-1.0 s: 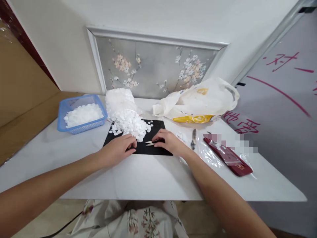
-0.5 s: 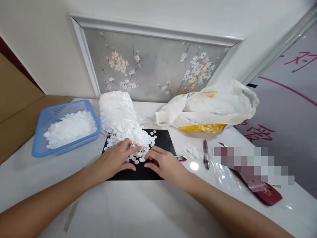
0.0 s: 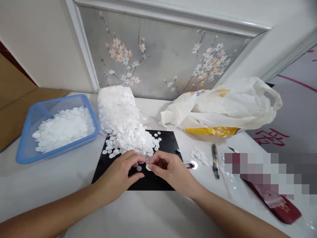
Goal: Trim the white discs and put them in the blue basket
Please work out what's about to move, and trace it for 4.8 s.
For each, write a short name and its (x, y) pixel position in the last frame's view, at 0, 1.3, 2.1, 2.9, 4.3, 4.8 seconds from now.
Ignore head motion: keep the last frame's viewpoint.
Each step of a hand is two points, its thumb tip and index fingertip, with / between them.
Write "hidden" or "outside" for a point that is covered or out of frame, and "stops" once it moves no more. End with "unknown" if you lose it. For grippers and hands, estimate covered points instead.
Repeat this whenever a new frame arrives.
small white disc: (149, 167) (160, 166) hidden hidden hidden hidden
left hand: (139, 173)/(147, 165) (152, 165)/(156, 170) (147, 157)/(152, 159) (157, 165)/(155, 162) (140, 149)/(138, 149) (113, 193)/(113, 193)
right hand: (150, 165)/(151, 168) (164, 162)/(164, 165) (176, 152)/(177, 154) (161, 165)/(162, 169) (154, 177)/(157, 184) (162, 158)/(161, 162)

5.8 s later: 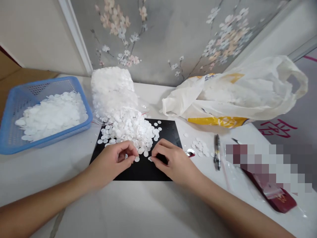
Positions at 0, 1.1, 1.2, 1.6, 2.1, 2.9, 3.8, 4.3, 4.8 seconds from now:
red-handled thread snips: (189, 154) (189, 154) (189, 154) (180, 159) (166, 143) (158, 164) stops
small white disc: (151, 159) (152, 158) (147, 167) (143, 165) (140, 161) (139, 159) (140, 162) stops
left hand: (135, 157)/(136, 159) (141, 163)/(142, 160) (146, 168)/(147, 162) (147, 167)/(146, 159) (143, 159)/(144, 162) (142, 156)/(142, 158) (143, 158)/(144, 160) stops
right hand: (155, 157)/(154, 160) (154, 157)/(152, 161) (149, 165)/(148, 167) (191, 159)/(187, 157) (169, 145)/(162, 150) (157, 161)/(147, 152) (156, 163)/(145, 155) stops

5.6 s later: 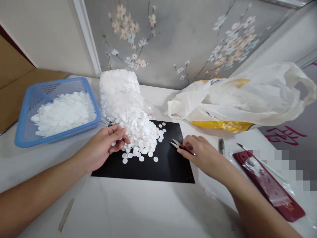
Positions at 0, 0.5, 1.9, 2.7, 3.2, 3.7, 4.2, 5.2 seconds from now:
left hand: (129, 130)/(126, 140) (139, 155)/(142, 160) (138, 158)/(140, 161) (140, 151)/(142, 153) (144, 163)/(143, 168) (134, 141)/(137, 146) (126, 148)/(125, 156) (130, 148)/(132, 147)
right hand: (180, 148)/(186, 149) (158, 156)/(156, 158) (167, 142)/(170, 152) (161, 157)/(161, 160) (156, 158)/(157, 158) (158, 154)/(154, 156) (159, 157)/(157, 157) (142, 167)/(141, 171)

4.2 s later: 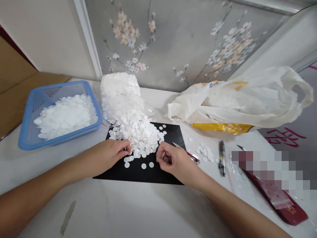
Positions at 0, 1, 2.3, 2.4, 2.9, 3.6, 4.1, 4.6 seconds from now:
left hand: (127, 151)/(126, 158) (131, 151)/(133, 149) (128, 157)/(126, 166) (129, 154)/(126, 161) (125, 144)/(121, 145) (130, 157)/(126, 162) (132, 152)/(128, 158) (130, 157)/(125, 161)
right hand: (160, 159)/(158, 160) (143, 169)/(142, 173) (154, 150)/(150, 155) (154, 149)/(150, 155) (153, 158)/(159, 158) (153, 158)/(159, 159) (153, 149)/(153, 153) (146, 158)/(148, 160)

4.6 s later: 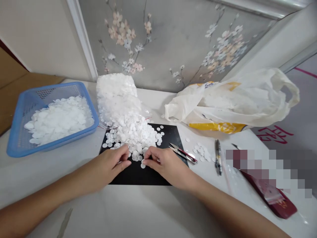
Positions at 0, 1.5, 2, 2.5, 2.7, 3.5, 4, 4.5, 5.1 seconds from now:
left hand: (129, 160)/(123, 165) (131, 160)/(127, 158) (130, 156)/(131, 159) (128, 160)/(128, 158) (130, 158)/(131, 156) (130, 159)/(125, 161) (142, 164)/(139, 168) (146, 157)/(145, 164) (142, 148)/(140, 146)
right hand: (145, 160)/(147, 163) (151, 158)/(155, 157) (140, 159)/(140, 160) (158, 147)/(163, 151) (150, 153)/(153, 157) (154, 155)/(153, 157) (159, 160)/(162, 164) (167, 148)/(165, 153) (166, 153)/(170, 154)

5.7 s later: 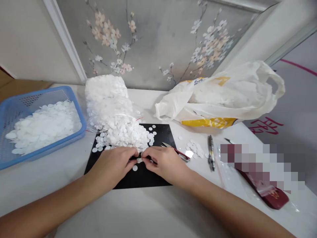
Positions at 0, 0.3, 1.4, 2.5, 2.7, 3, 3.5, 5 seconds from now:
left hand: (134, 158)/(136, 160) (136, 160)/(136, 164) (138, 146)/(139, 158) (125, 144)/(120, 145) (126, 141)/(122, 148) (133, 141)/(135, 153) (141, 156)/(141, 156) (143, 157)/(140, 156)
right hand: (146, 158)/(144, 162) (152, 157)/(151, 161) (153, 156)/(151, 157) (149, 154)/(153, 158) (149, 148)/(153, 151) (142, 156)/(145, 156) (142, 154)/(149, 159) (146, 148)/(152, 156)

